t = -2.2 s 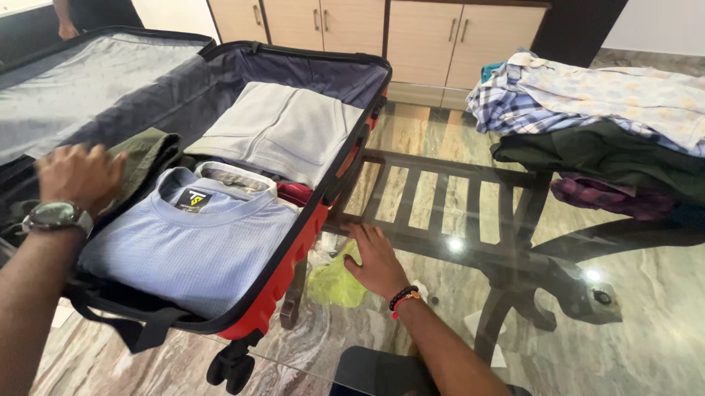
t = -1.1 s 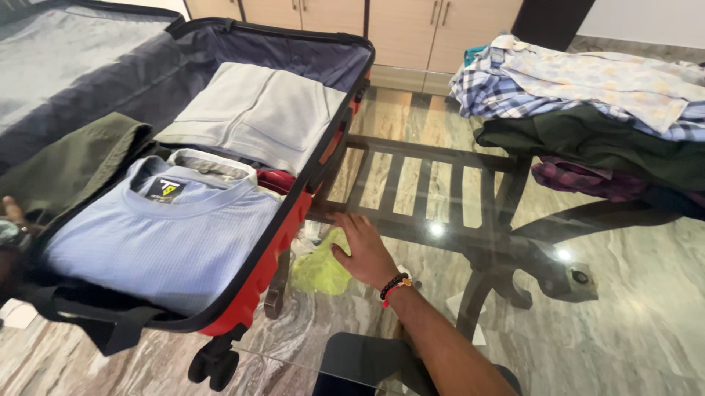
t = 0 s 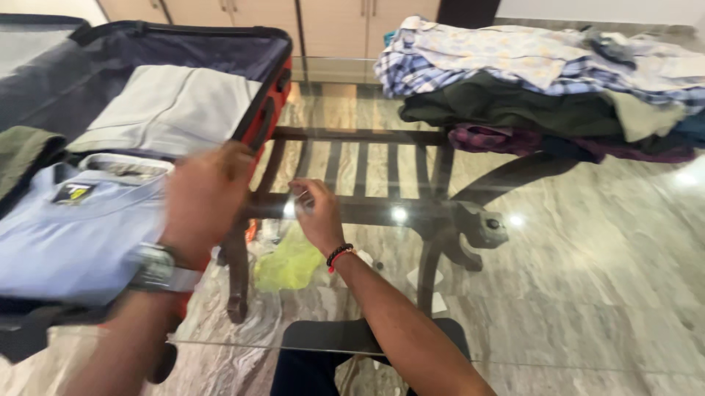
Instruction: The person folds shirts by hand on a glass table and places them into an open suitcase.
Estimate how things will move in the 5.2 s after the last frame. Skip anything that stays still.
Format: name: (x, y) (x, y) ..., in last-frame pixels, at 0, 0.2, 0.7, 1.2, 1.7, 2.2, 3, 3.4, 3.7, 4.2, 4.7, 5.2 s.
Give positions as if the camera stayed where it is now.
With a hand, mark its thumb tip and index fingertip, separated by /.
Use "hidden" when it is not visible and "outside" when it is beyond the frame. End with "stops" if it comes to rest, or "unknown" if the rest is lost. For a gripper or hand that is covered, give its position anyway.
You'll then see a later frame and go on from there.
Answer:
pale floral short-sleeved shirt: (518, 55) (518, 55) (518, 55) (516, 64) (440, 112) (433, 208) (456, 295) (446, 303) (455, 303) (463, 304) (487, 101) (465, 265)
left hand: (243, 167)/(243, 160) (355, 192)/(352, 185) (358, 228)/(344, 203) (374, 222)/(360, 197) (367, 187)/(354, 147) (329, 164)/(321, 148) (295, 340)/(352, 306) (255, 291)/(276, 285) (319, 354)/(367, 320) (333, 240)/(324, 223) (268, 108)/(252, 79) (256, 349)/(265, 337)
right hand: (299, 202)/(292, 184) (353, 179)/(354, 171) (434, 102)/(437, 90) (488, 65)/(484, 69) (381, 252)/(357, 247) (489, 235)/(496, 202) (579, 291)/(571, 272) (589, 256)/(598, 245) (562, 239)/(566, 207) (569, 228)/(565, 206) outside outside

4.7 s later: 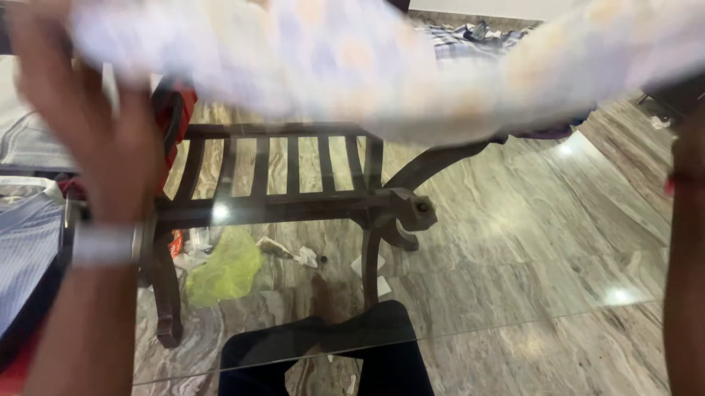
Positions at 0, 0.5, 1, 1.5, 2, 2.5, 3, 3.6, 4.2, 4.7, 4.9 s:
pale floral short-sleeved shirt: (386, 72) (390, 238) (380, 248) (388, 249) (353, 246) (352, 250) (359, 260) (355, 257) (365, 258) (364, 256) (361, 254)
left hand: (147, 85)/(118, 49) (179, 362)/(187, 346) outside/(194, 391) outside/(216, 392) (173, 376)/(159, 344) outside/(231, 395) (251, 303)/(244, 320) (268, 222)/(258, 187) (283, 169)/(267, 145) (242, 165)/(221, 140) (238, 168)/(216, 148)
right hand: (676, 62)/(688, 30) (592, 313)/(591, 295) (630, 306)/(627, 271) (615, 279)/(616, 254) (614, 304)/(607, 284) (613, 309)/(602, 299) (553, 282)/(545, 254) (472, 198)/(480, 182) (475, 174)/(490, 161) (478, 163)/(488, 154) (487, 165)/(487, 141)

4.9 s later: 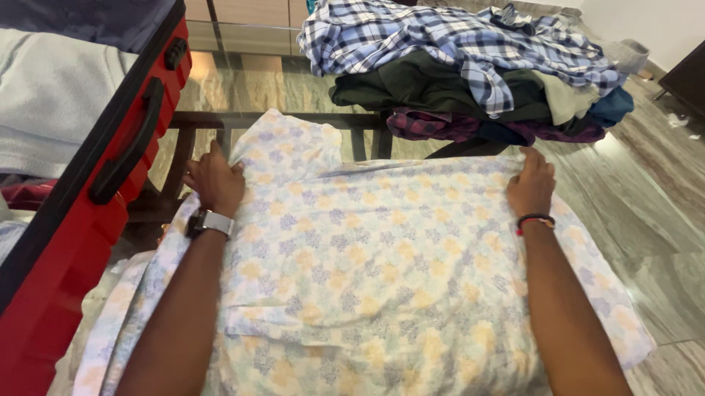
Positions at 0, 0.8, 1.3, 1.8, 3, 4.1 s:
pale floral short-sleeved shirt: (374, 275) (376, 280) (379, 266) (384, 273) (383, 299) (378, 308)
left hand: (242, 167)/(218, 145) (213, 177)/(205, 178) (212, 147)/(215, 135) (214, 177)/(221, 163) (228, 239)/(219, 201) (215, 254)/(222, 232)
right hand: (516, 175)/(518, 148) (525, 182)/(542, 173) (545, 150)/(541, 153) (561, 159)/(555, 151) (327, 198)/(324, 164) (365, 256)/(377, 216)

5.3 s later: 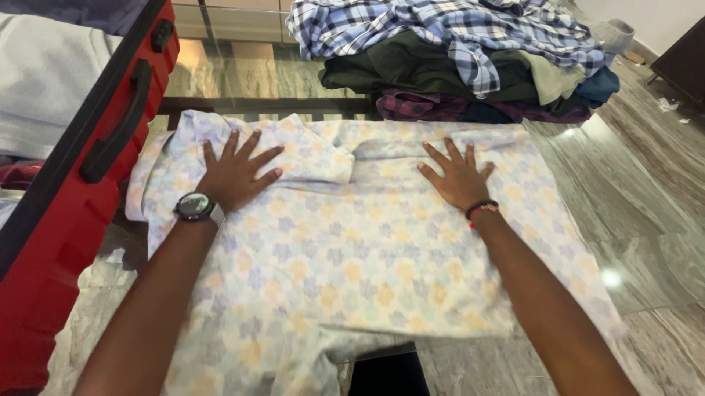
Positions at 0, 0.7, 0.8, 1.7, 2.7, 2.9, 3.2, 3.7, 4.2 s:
pale floral short-sleeved shirt: (363, 225) (362, 226) (359, 224) (356, 184) (350, 198) stops
left hand: (280, 174)/(280, 146) (178, 386)/(196, 356) (196, 394)/(209, 358) (194, 197)/(205, 194) (185, 248)/(182, 221) (200, 234)/(208, 198) (195, 182)/(201, 172) (220, 203)/(220, 172) (227, 233)/(242, 229)
right hand: (419, 171)/(426, 145) (580, 307)/(561, 283) (578, 324)/(563, 293) (549, 174)/(549, 168) (519, 204)/(531, 180) (433, 213)/(428, 193) (290, 222)/(291, 190) (304, 186)/(296, 178) (337, 214)/(323, 189)

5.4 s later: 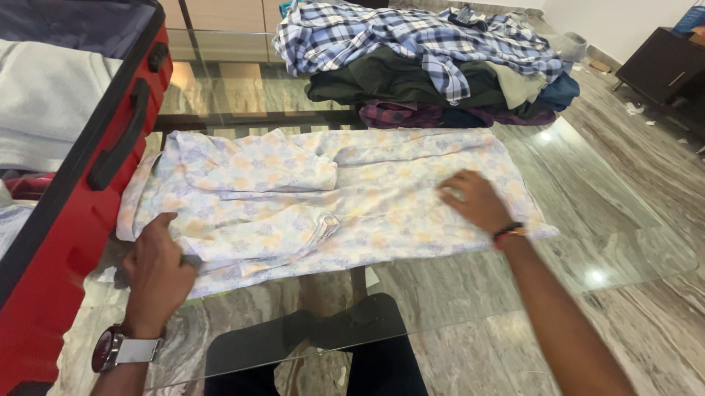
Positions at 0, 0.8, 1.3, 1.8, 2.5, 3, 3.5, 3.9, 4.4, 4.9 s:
left hand: (183, 261)/(173, 215) (179, 238)/(179, 208) (221, 193)/(228, 175) (191, 188)/(211, 171) (224, 188)/(217, 172) (203, 173)/(196, 160) (205, 187)/(199, 171) (198, 187)/(205, 174) (188, 186)/(202, 158) (264, 230)/(261, 196)
right hand: (439, 196)/(442, 190) (491, 182)/(493, 168) (470, 169)/(456, 145) (473, 175)/(468, 168) (413, 184)/(392, 170) (324, 178)/(326, 171) (265, 206)/(271, 162) (276, 213)/(244, 196) (337, 151)/(339, 135) (306, 229)/(291, 213)

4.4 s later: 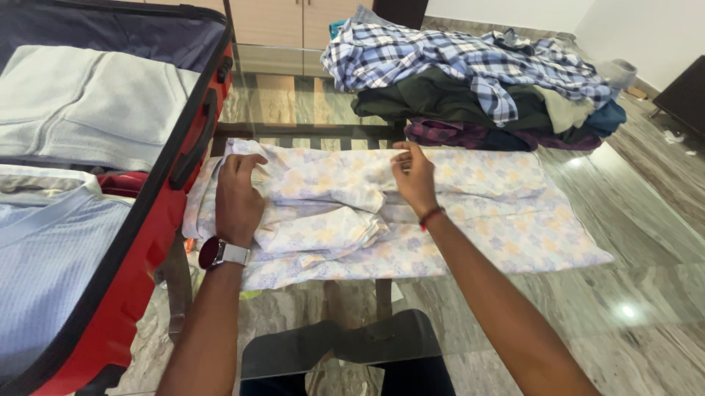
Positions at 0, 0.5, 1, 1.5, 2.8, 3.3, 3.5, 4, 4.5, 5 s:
pale floral short-sleeved shirt: (391, 215) (384, 209) (384, 203) (390, 206) (385, 215) (383, 212) (391, 222) (397, 231) (398, 233) (387, 230)
left hand: (251, 189)/(267, 165) (324, 237)/(321, 204) (299, 213)/(295, 155) (255, 178)/(238, 173) (289, 223)/(281, 203) (307, 288)/(314, 242) (307, 296)/(317, 253) (252, 311)/(274, 278) (239, 297)/(241, 283) (311, 286)/(306, 265)
right hand: (386, 163)/(389, 147) (359, 237)/(346, 221) (334, 151)/(340, 132) (363, 194)/(358, 190) (545, 207)/(558, 194) (569, 239)/(561, 218) (586, 253)/(582, 233) (614, 309)/(613, 263) (635, 286)/(629, 269) (613, 266)/(596, 250)

